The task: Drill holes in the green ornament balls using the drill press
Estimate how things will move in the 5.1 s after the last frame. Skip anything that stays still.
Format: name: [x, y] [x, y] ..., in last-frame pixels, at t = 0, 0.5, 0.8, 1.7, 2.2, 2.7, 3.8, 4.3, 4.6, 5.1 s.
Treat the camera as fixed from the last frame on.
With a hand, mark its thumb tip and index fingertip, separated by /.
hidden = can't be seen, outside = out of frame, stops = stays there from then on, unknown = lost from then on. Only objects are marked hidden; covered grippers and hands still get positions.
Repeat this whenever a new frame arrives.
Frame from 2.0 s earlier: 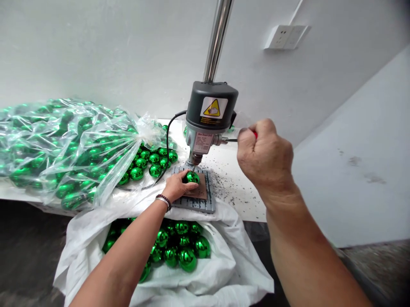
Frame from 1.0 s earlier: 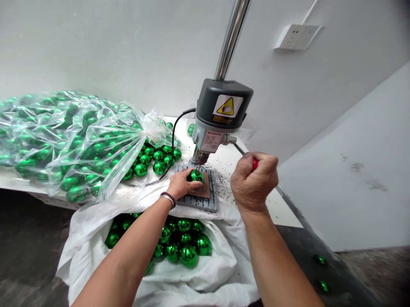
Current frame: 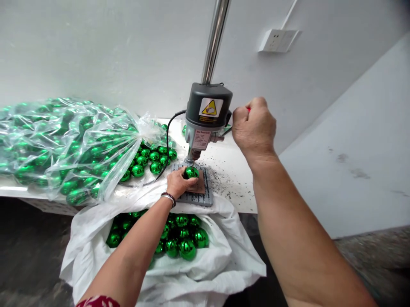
drill press lever with red knob: [243, 113] [241, 108] [240, 102] [243, 104] [244, 104] [243, 101] [245, 104] [248, 128] [244, 141] [238, 153]
shiny green ornament ball: hidden hidden hidden [158, 166] [174, 170] [186, 171] hidden [192, 174] stops
left hand: [197, 179]/[191, 174] [196, 178]/[190, 171] [196, 178]/[191, 171] [163, 167]/[156, 162] [179, 170]/[175, 165] [191, 173]/[189, 166] unknown
right hand: [241, 108]/[239, 113] [239, 105]/[240, 111] [238, 99]/[241, 105] [241, 99]/[240, 103] [240, 98]/[245, 102] [240, 97]/[237, 98] [242, 99]/[247, 101] [242, 123]/[249, 126] [241, 136]/[241, 140] [234, 147]/[234, 150]

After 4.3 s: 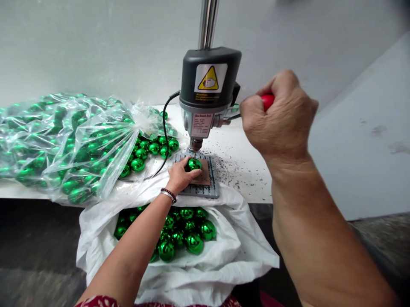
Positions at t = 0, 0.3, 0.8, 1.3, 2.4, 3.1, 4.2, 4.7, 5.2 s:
drill press lever with red knob: [260, 104] [254, 123] [247, 139] [242, 151] [261, 93] [259, 91] [260, 94] [260, 109] [254, 129]
shiny green ornament ball: hidden hidden hidden hidden [141, 165] [182, 159] [193, 166] stops
left hand: [201, 171]/[197, 159] [201, 171]/[196, 160] [200, 171]/[195, 160] [200, 171]/[195, 162] [148, 169]/[143, 161] [188, 159]/[184, 153] [199, 170]/[193, 158] [201, 170]/[195, 162] [201, 171]/[194, 161]
right hand: [252, 98]/[262, 101] [251, 116]/[250, 122] [241, 132]/[242, 136] [236, 145]/[237, 146] [256, 77]/[255, 88] [248, 82]/[257, 86] [248, 83]/[258, 90] [251, 99]/[255, 106] [246, 123]/[249, 127]

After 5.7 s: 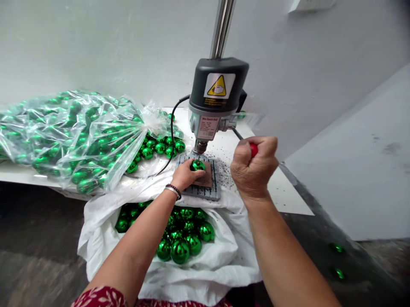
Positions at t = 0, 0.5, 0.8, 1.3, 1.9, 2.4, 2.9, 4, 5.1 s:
drill press lever with red knob: [249, 147] [263, 110] [268, 105] [276, 104] [276, 107] [269, 110] [271, 112] [265, 111] [263, 111]
shiny green ornament ball: [197, 167] [197, 168] [188, 195] hidden hidden hidden hidden hidden hidden
shiny green ornament ball: hidden hidden hidden [169, 147] [163, 162] [164, 170] stops
shiny green ornament ball: hidden hidden hidden hidden hidden hidden hidden [195, 226] [176, 250]
left hand: [204, 172]/[199, 165] [203, 175]/[199, 165] [189, 185]/[190, 172] [172, 152]/[173, 143] [165, 168]/[162, 154] [165, 178]/[162, 162] [180, 212]/[182, 208] [196, 237]/[198, 215] [181, 269]/[173, 214]
right hand: [244, 141]/[244, 144] [255, 107]/[256, 116] [260, 97]/[258, 104] [269, 100]/[269, 105] [271, 99]/[269, 105] [263, 103]/[266, 107] [262, 105]/[268, 109] [255, 103]/[263, 110] [257, 100]/[257, 106]

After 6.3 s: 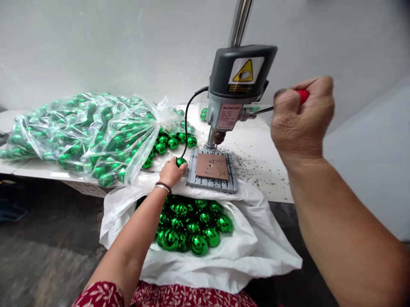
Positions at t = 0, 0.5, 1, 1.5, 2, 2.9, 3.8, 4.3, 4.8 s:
drill press lever with red knob: [296, 99] [296, 99] [297, 98] [296, 97] [294, 96] [299, 96] [291, 111] [282, 128] [270, 142]
shiny green ornament ball: [181, 164] [177, 170] [180, 176] [188, 170] [203, 158] [212, 160] stops
left hand: [186, 165]/[178, 161] [181, 173]/[176, 163] [178, 171]/[181, 174] [189, 166]/[189, 168] [211, 158]/[206, 154] [220, 166]/[211, 154] stops
right hand: [285, 82]/[283, 96] [289, 83]/[282, 95] [284, 84]/[280, 95] [277, 92]/[288, 94] [281, 87]/[289, 93] [285, 87]/[298, 94] [282, 100]/[287, 109] [275, 121]/[276, 127] [265, 137]/[267, 139]

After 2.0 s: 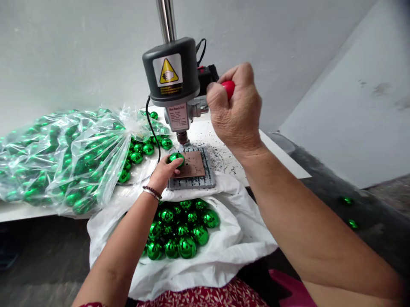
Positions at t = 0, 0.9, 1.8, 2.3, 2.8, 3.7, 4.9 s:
drill press lever with red knob: [224, 90] [226, 91] [225, 105] [223, 122] [220, 137] [229, 87] [227, 88]
shiny green ornament ball: [176, 160] [187, 160] [187, 160] [187, 161] [187, 161] [173, 219] hidden
left hand: [183, 159]/[180, 156] [194, 164]/[185, 154] [195, 164]/[186, 154] [194, 165]/[185, 154] [194, 165]/[185, 155] [170, 201]/[167, 180] [165, 168]/[162, 161]
right hand: [210, 84]/[220, 87] [212, 84]/[224, 88] [215, 96]/[222, 104] [216, 117]/[220, 122] [213, 133]/[218, 135] [220, 83]/[219, 90] [214, 84]/[221, 86]

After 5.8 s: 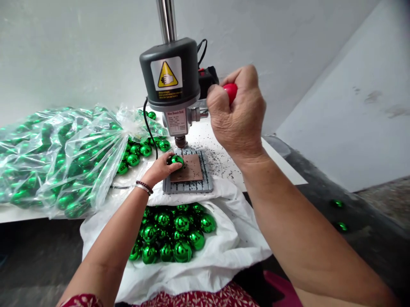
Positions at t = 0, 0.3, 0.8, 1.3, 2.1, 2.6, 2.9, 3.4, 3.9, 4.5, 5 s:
drill press lever with red knob: [226, 94] [226, 93] [221, 55] [220, 54] [223, 63] [229, 96] [215, 118] [221, 134] [228, 116] [233, 85] [234, 85]
shiny green ornament ball: [176, 162] [178, 161] [181, 160] [180, 161] [184, 163] [186, 164] [186, 164] [185, 164] [185, 164] [170, 188] hidden
left hand: [180, 165]/[177, 157] [183, 167]/[180, 156] [184, 165]/[182, 154] [184, 166]/[181, 155] [190, 170]/[185, 155] [191, 171]/[185, 155] [191, 171]/[186, 156] [190, 171]/[186, 157] [190, 172]/[186, 157] [174, 200]/[175, 178] [139, 163]/[136, 155]
right hand: [213, 85]/[221, 91] [212, 85]/[224, 92] [211, 50]/[221, 55] [213, 47]/[214, 51] [213, 59]/[225, 62] [220, 95]/[214, 103] [210, 101]/[219, 124] [217, 123]/[208, 124] [216, 107]/[206, 108] [224, 74]/[211, 83] [221, 74]/[209, 79]

